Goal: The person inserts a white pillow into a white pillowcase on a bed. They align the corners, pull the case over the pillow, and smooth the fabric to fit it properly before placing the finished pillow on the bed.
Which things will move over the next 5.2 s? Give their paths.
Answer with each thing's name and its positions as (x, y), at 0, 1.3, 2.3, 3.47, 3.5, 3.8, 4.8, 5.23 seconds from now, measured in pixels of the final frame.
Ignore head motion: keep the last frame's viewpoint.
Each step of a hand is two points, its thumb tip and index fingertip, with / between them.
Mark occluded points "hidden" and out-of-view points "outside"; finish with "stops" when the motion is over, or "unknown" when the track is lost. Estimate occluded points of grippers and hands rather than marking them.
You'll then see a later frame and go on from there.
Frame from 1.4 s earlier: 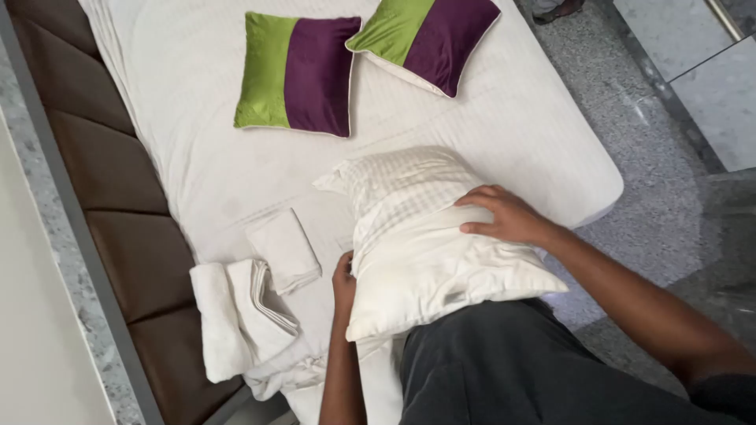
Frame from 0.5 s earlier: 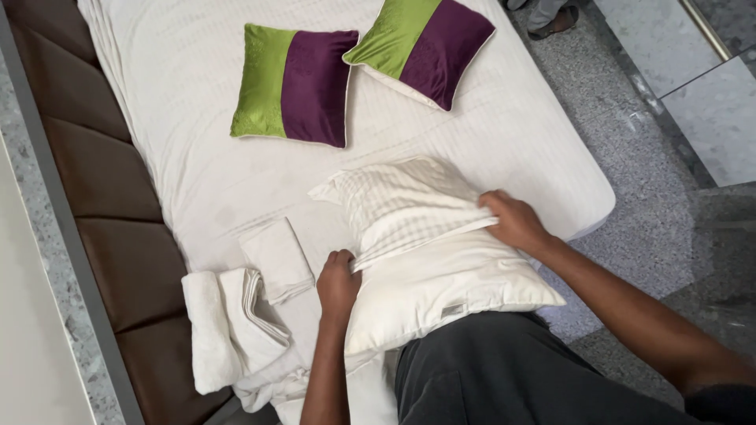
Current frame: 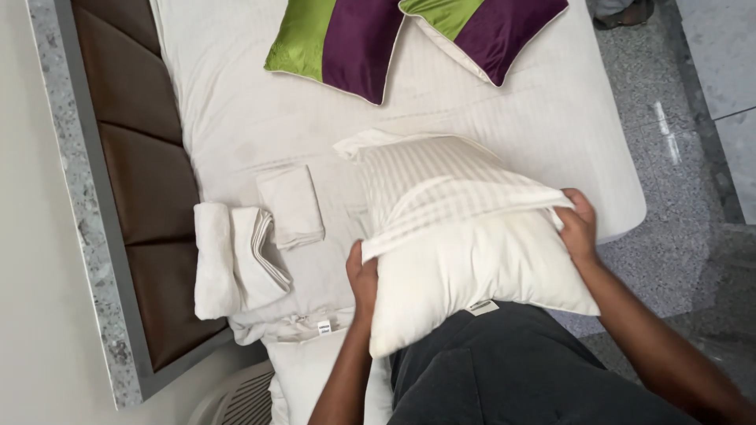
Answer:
white pillow: (470, 262) (466, 242) (522, 243) (426, 178) (422, 174) (432, 162) (426, 195) (453, 198)
white striped pillowcase: (443, 189) (450, 175) (466, 196) (415, 137) (410, 133) (416, 118) (418, 149) (437, 155)
left hand: (376, 258)/(381, 245) (380, 222)/(386, 225) (446, 264)/(455, 254) (457, 232)/(451, 186) (453, 227)/(445, 181) (463, 217)/(436, 161) (364, 256)/(349, 233) (367, 229)/(339, 240)
right hand: (557, 208)/(552, 198) (510, 249)/(518, 203) (488, 262)/(478, 226) (491, 204)/(497, 157) (499, 207)/(503, 157) (525, 229)/(525, 217) (527, 206)/(528, 204) (560, 175)/(561, 158)

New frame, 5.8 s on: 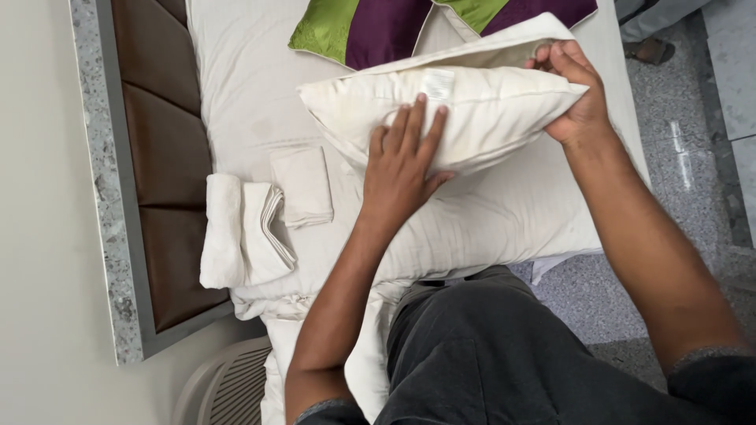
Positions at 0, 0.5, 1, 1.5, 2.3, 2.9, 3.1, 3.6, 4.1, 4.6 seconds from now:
white pillow: (446, 116) (461, 157) (471, 158) (463, 153) (453, 154) (425, 125) (422, 146) (436, 143) (422, 149) (426, 183)
white striped pillowcase: (472, 54) (423, 111) (429, 107) (444, 79) (470, 78) (429, 113) (431, 122) (440, 130) (424, 140) (426, 179)
left hand: (443, 168)/(440, 107) (453, 157)/(442, 154) (493, 188)/(453, 148) (485, 152)/(452, 147) (506, 108)/(509, 76) (393, 163)/(399, 131) (324, 153)/(313, 100) (364, 155)/(330, 135) (329, 172)/(329, 149) (357, 193)/(338, 162)
right hand: (552, 50)/(548, 44) (489, 123)/(474, 107) (493, 113)/(488, 66) (506, 71)/(518, 25) (502, 197)/(501, 170) (494, 152)/(494, 132) (483, 156)/(478, 148) (499, 157)/(494, 144) (490, 221)/(495, 207) (486, 197)/(485, 157)

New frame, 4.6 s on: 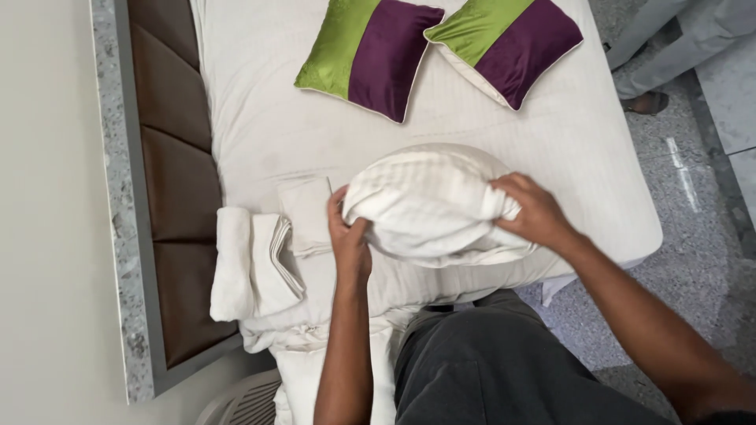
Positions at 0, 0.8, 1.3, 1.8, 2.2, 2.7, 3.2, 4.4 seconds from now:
white pillow: (435, 208) (524, 217) (518, 214) (515, 220) (506, 225) (503, 232) (504, 245) hidden
white striped pillowcase: (435, 203) (524, 217) (518, 214) (515, 220) (506, 225) (503, 232) (504, 245) hidden
left hand: (367, 218)/(347, 188) (463, 253)/(447, 222) (421, 251)/(400, 233) (410, 232)/(406, 237) (455, 246)/(442, 222) (440, 225)/(412, 212) (401, 252)/(397, 275) outside
right hand: (494, 221)/(492, 181) (617, 195)/(610, 182) (559, 231)/(595, 220) (616, 230)/(621, 237) (484, 235)/(490, 209) (564, 211)/(581, 203) (583, 247)/(578, 256) (473, 230)/(458, 210)

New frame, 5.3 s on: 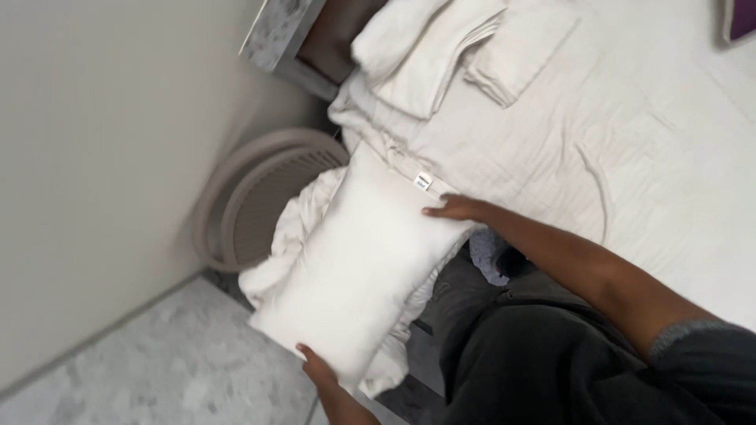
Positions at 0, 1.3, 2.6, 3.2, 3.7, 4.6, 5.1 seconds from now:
white pillow: (360, 266) (682, 179) (658, 184) stops
white striped pillowcase: (522, 50) (522, 50) (669, 71) (682, 184) (722, 216) (693, 174) outside
left hand: (294, 342)/(310, 359) (610, 97)/(595, 87) (680, 112)/(663, 102) (672, 160)/(674, 159) (541, 140)/(544, 124) (547, 211)/(527, 195) (672, 251)/(692, 227)
right hand: (423, 209)/(439, 191) (677, 285)/(663, 290) (738, 152)/(716, 142) outside outside outside (686, 184)/(714, 142)

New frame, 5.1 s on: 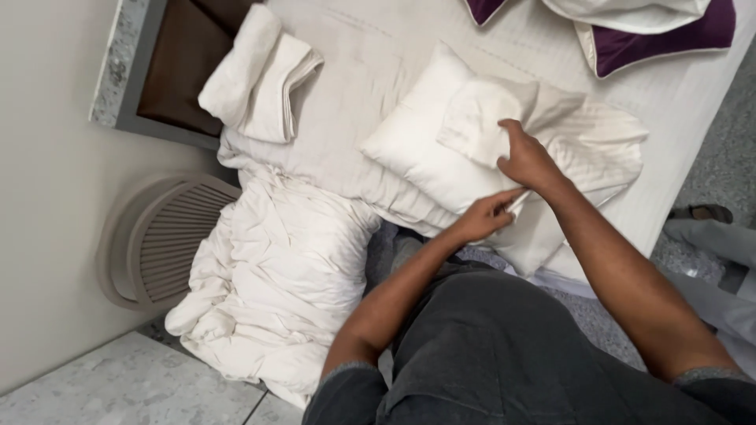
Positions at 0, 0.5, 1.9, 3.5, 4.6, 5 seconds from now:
white pillow: (461, 165) (461, 165) (461, 165) (461, 165) (504, 208) (470, 147)
white striped pillowcase: (555, 139) (522, 21) (387, 84) outside (427, 97) (498, 34)
left hand: (509, 214)/(518, 190) (432, 26)/(418, 16) (368, 165)/(364, 152) (276, 61)/(272, 37) (356, 115)/(356, 110) outside
right hand: (496, 157)/(502, 119) outside (436, 111)/(467, 63) unknown

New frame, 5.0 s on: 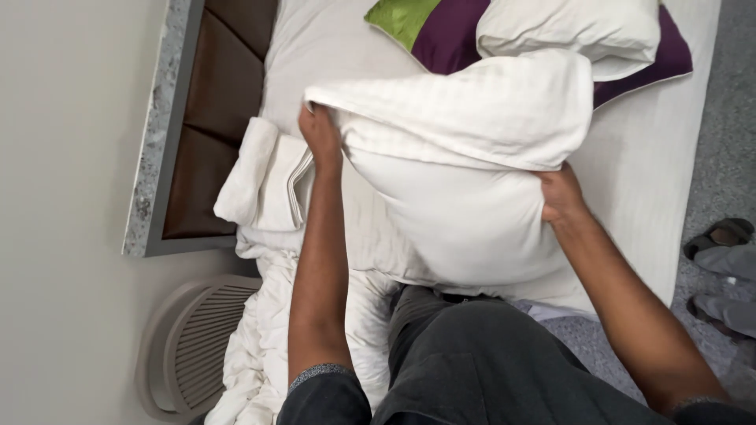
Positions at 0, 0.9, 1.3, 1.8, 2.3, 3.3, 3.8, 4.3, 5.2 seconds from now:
white pillow: (472, 213) (450, 263) (493, 267) (504, 277) (504, 258) (499, 198) (500, 216) (500, 226) (476, 225)
white striped pillowcase: (472, 112) (432, 156) (417, 161) (439, 171) (450, 161) (416, 164) (426, 163) (443, 160) (532, 149)
left hand: (316, 94)/(327, 92) (289, 54)/(294, 32) (338, 112)/(341, 94) (452, 127)/(453, 113) (361, 165)/(360, 150) (376, 211)/(374, 205) (382, 220)/(373, 221) (571, 263)/(541, 192) (552, 197)/(527, 175)
right hand: (528, 152)/(520, 144) (532, 214)/(522, 185) (591, 217)/(569, 212) (452, 166)/(451, 136) (537, 105)/(528, 102) (576, 166)/(599, 133) (579, 135)/(559, 140) (544, 165)/(535, 173) (565, 192)/(550, 181)

